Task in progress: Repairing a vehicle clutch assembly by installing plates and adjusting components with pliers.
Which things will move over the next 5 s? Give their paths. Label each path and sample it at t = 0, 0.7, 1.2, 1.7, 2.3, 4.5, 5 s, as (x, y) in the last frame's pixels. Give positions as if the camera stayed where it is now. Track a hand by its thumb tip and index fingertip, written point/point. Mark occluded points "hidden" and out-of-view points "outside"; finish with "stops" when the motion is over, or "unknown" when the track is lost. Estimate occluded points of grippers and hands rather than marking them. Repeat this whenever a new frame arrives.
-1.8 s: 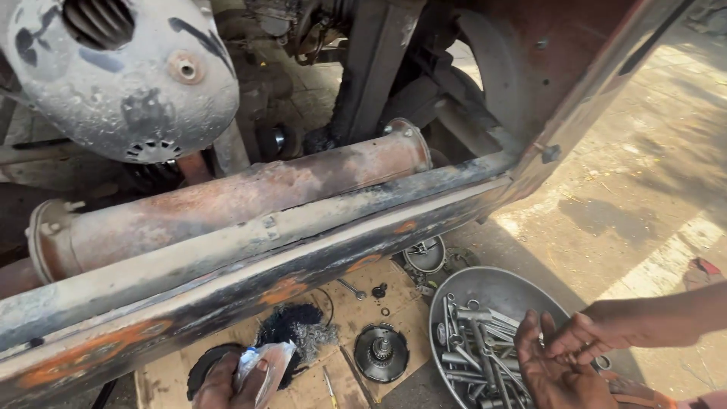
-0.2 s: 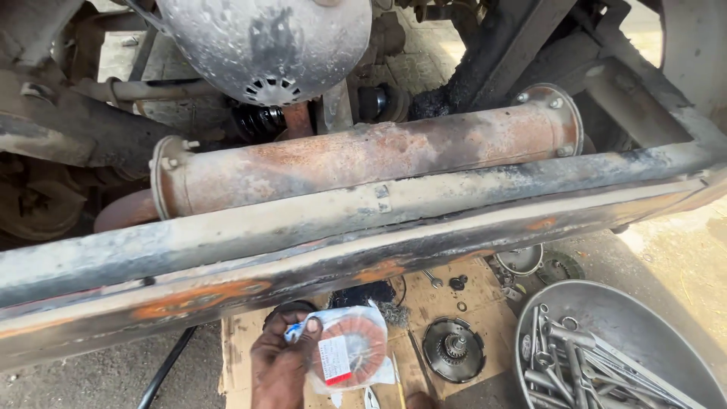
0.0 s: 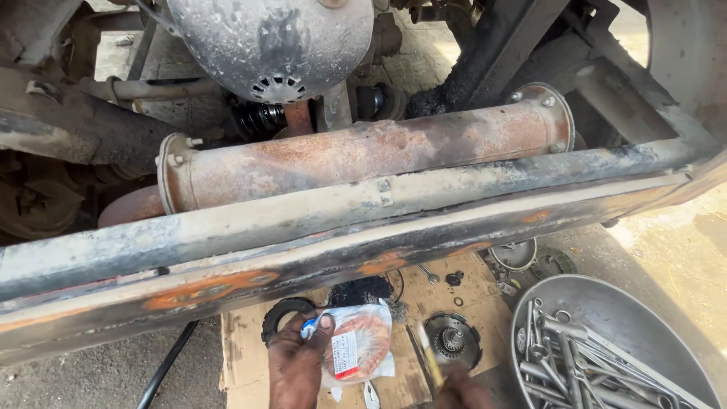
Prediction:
orange clutch friction plate: (358, 347) (395, 356) (428, 365) hidden hidden (410, 383) (332, 358)
white labelled plastic packet: (352, 345) (388, 371) (426, 359) (494, 365) (497, 375) hidden hidden
clear plastic bag: hidden hidden hidden hidden hidden (420, 376) (337, 347)
green and yellow screwdriver: (432, 361) (424, 373) (621, 317) (599, 401) stops
left hand: (328, 319)/(328, 314) (378, 350)/(372, 346) (395, 338)/(393, 334) (477, 362)/(470, 344) (462, 360)/(458, 358) (397, 353)/(401, 349) (315, 317)/(322, 322)
right hand: (446, 394)/(443, 369) (461, 399)/(430, 351) (615, 347)/(602, 315) (536, 343)/(501, 343) (510, 331)/(494, 339) unknown

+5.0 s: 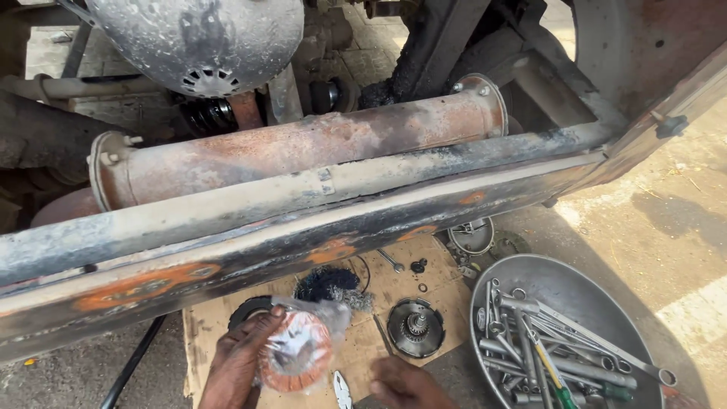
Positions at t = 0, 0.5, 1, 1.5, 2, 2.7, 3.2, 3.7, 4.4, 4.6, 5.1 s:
orange clutch friction plate: (295, 350) (373, 358) (427, 383) (442, 383) (398, 365) (127, 362) (210, 323) (237, 403) (236, 391) (243, 364) (336, 361)
clear plastic bag: (302, 341) (375, 340) (420, 363) (426, 363) (399, 356) (388, 311) (261, 392) outside stops
red-handled pliers: (342, 392) (342, 392) (342, 392) (342, 392) (342, 392) (342, 392) (342, 392) (342, 392) (353, 394) (400, 388) (424, 398)
left hand: (277, 311)/(286, 317) (347, 331)/(345, 323) (407, 351)/(401, 345) (398, 336)/(393, 323) (371, 345)/(375, 345) (86, 363)/(113, 337) (167, 325)/(192, 320) (226, 397)/(204, 396) (230, 378)/(226, 371) (225, 351)/(235, 346) (307, 322)/(349, 317)
right hand: (359, 381)/(357, 361) (394, 352)/(387, 356) (444, 335)/(428, 342) (460, 331)/(433, 338) (434, 370)/(433, 366) (417, 317)/(416, 316) (303, 381)/(309, 376) (338, 390)/(343, 387) outside/(369, 398) outside/(387, 399) outside

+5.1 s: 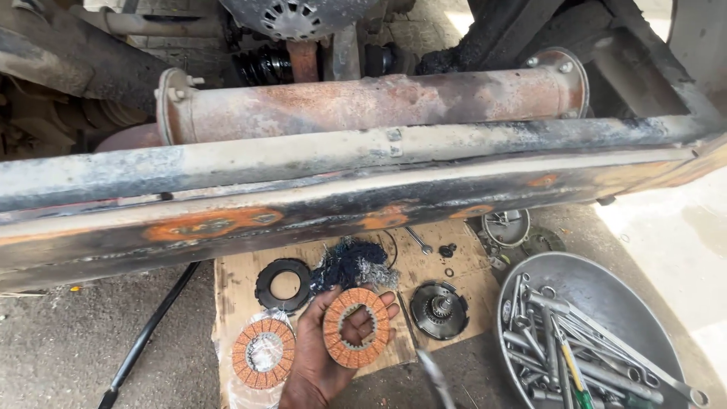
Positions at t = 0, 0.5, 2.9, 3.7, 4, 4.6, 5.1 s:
orange clutch friction plate: (357, 327) (377, 347) (407, 342) stops
red-handled pliers: (435, 378) (415, 370) (422, 374) (417, 379) stops
left hand: (331, 284)/(373, 286) (360, 304)/(388, 308) (392, 298)/(422, 301) (394, 300)/(425, 306) stops
right hand: (416, 400)/(405, 392) (420, 399)/(404, 386) (429, 399)/(418, 399) (422, 405)/(420, 406) (417, 407)/(416, 401) (424, 397)/(422, 407) (425, 408)/(422, 403)

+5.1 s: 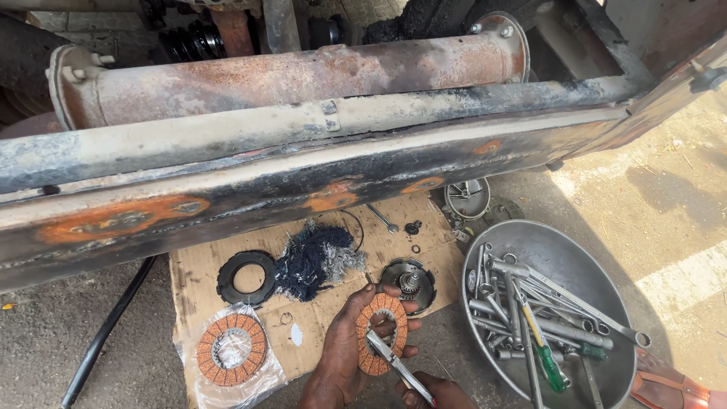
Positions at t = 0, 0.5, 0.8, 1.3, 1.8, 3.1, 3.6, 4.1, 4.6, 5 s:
orange clutch friction plate: (382, 333) (388, 333) (384, 329) (379, 332) (385, 334) (368, 316) (374, 321) (381, 324) (377, 314) (376, 318)
red-handled pliers: (396, 364) (397, 366) (404, 359) (402, 360) (403, 358) (397, 341) (400, 345) (399, 351) (413, 343) (405, 343)
left hand: (364, 287)/(395, 294) (374, 287)/(398, 296) (365, 282)/(400, 289) (360, 284)/(397, 291) (369, 287)/(405, 296) (338, 271)/(388, 269) (349, 274)/(395, 274) (368, 279)/(403, 287) (356, 274)/(398, 279) (353, 273)/(397, 276)
right hand: (407, 390)/(404, 386) (400, 384)/(402, 391) (409, 381)/(404, 385) (413, 389)/(414, 380) (407, 394)/(407, 373) (413, 380)/(414, 377) (413, 381)/(415, 370) (399, 376)/(409, 380) (420, 376)/(408, 380) (421, 374)/(421, 365)

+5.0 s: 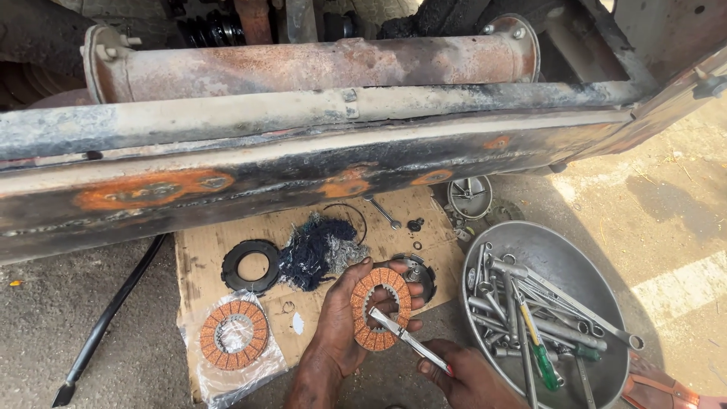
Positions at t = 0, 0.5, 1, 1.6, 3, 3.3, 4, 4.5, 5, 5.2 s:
left hand: (360, 263)/(402, 268) (367, 264)/(410, 275) (372, 264)/(408, 277) (367, 266)/(412, 279) (370, 266)/(407, 267) (374, 270)/(408, 271) (376, 275)/(411, 275) (367, 272)/(405, 270) stops
right hand: (420, 366)/(420, 358) (420, 367)/(419, 349) (406, 368)/(418, 363) (423, 374)/(418, 351) (412, 376)/(405, 374) (410, 377)/(411, 378) (422, 362)/(409, 367) (414, 375)/(415, 372) (414, 374)/(411, 381) (414, 377)/(413, 382)

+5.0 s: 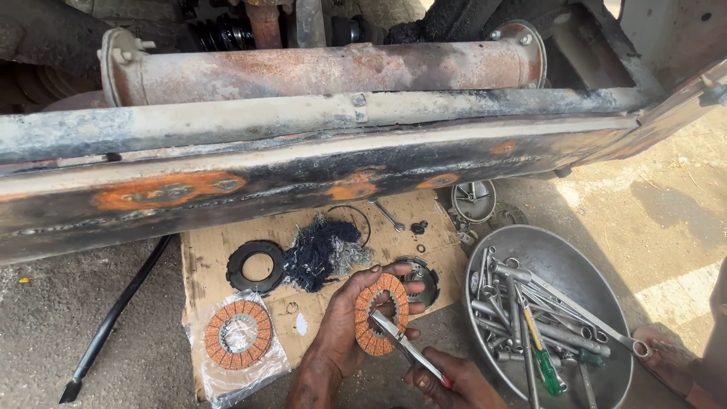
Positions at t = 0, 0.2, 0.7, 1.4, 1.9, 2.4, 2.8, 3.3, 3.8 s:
left hand: (370, 267)/(407, 270) (370, 268)/(407, 271) (371, 268)/(409, 272) (373, 268)/(411, 273) (377, 271)/(413, 275) (383, 278)/(409, 280) (372, 266)/(396, 254) (354, 257)/(395, 254) (369, 266)/(413, 270)
right hand: (416, 374)/(413, 381) (416, 378)/(415, 383) (415, 377)/(414, 385) (418, 376)/(415, 384) (409, 380)/(415, 382) (393, 372)/(398, 372) (394, 371)/(395, 371) (418, 366)/(415, 374) (420, 379)/(421, 375)

